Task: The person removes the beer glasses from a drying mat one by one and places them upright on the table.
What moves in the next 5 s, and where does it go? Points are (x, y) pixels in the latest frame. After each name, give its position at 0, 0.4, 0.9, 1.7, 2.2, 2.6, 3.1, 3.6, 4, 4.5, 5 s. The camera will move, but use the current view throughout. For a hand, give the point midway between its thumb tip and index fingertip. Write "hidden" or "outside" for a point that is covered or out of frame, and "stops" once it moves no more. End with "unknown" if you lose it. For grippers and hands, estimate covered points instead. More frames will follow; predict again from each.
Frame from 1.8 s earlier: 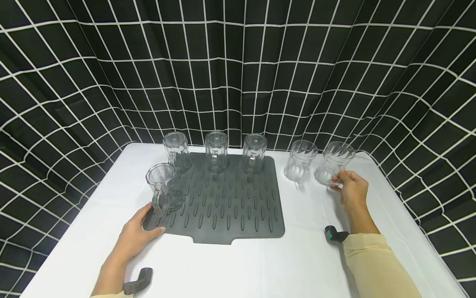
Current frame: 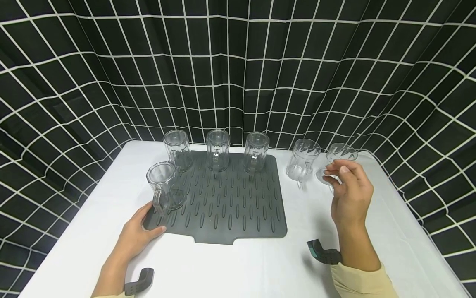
clear glass beer mug: (166, 186) (166, 186) (166, 186) (166, 186) (166, 186) (166, 186) (162, 185) (169, 185) (169, 185) (182, 183) (199, 180)
right hand: (343, 163) (302, 167) (247, 176) (185, 196) (174, 200) (166, 203) (160, 204) (161, 206) (165, 207) (179, 208) (195, 208)

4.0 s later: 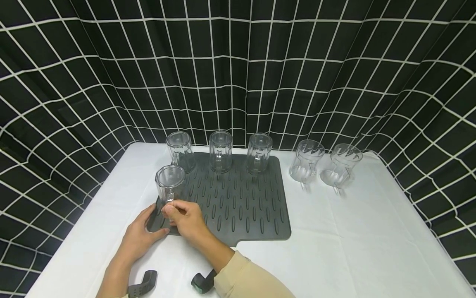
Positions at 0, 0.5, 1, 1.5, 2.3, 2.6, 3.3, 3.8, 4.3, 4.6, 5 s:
clear glass beer mug: (172, 187) (185, 185) (202, 182) (225, 185) (257, 185) (262, 186) (267, 189) (265, 192) (261, 195) (255, 199) (251, 199)
right hand: (168, 209) (181, 210) (198, 211) (222, 214) (256, 213) (260, 213) (260, 219) (257, 222) (252, 228) (248, 232) (244, 234)

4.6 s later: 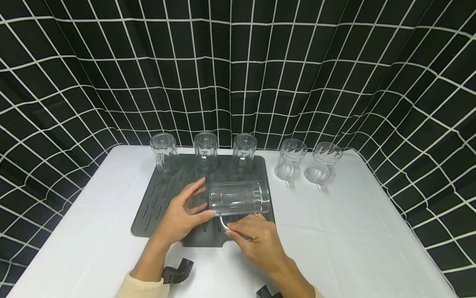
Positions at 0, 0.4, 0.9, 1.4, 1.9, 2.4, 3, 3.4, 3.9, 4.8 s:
clear glass beer mug: (239, 198) (235, 198) (231, 194) (228, 188) (232, 189) (233, 192) (230, 194) (232, 195) (242, 186) (280, 167)
left hand: (214, 196) (216, 199) (212, 197) (209, 193) (221, 201) (225, 206) (227, 208) (229, 207) (218, 202) (165, 200)
right hand: (232, 231) (228, 233) (248, 211) (245, 211) (252, 209) (247, 215) (238, 222) (235, 228) (246, 219) (291, 197)

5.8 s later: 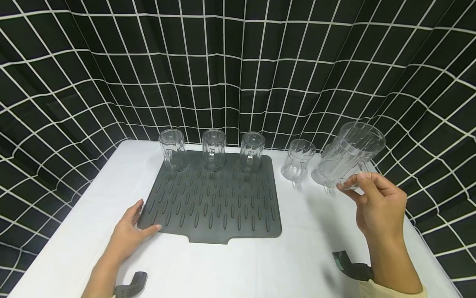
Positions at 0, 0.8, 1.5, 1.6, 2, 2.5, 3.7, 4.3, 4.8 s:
clear glass beer mug: (348, 155) (378, 144) (381, 154) (377, 156) (366, 162) (363, 166) (358, 166) stops
right hand: (361, 176) (391, 161) (392, 169) (389, 170) (381, 173) (376, 176) (403, 175) (395, 173) (361, 168)

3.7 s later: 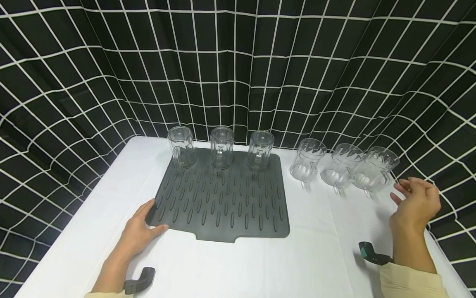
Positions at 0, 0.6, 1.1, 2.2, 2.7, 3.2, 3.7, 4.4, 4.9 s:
right hand: (420, 178) (413, 176) (378, 170) (308, 154) (288, 155) (275, 158) (265, 159) (259, 159) (262, 165)

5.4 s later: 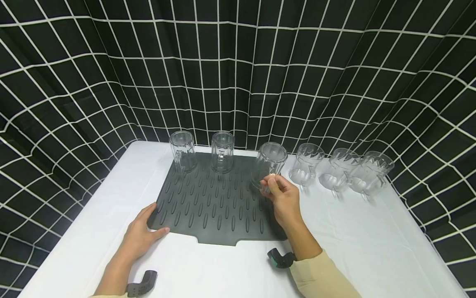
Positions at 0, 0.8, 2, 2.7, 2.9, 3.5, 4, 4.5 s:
clear glass beer mug: (269, 166) (285, 170) (291, 173) (285, 175) (283, 176) (272, 180) (258, 185) (254, 187)
left hand: (165, 215) (166, 215) (173, 202) (207, 185) (216, 182) (230, 181) (234, 182) (236, 186)
right hand: (271, 179) (286, 190) (287, 196) (276, 203) (274, 204) (264, 211) (252, 217) (250, 221)

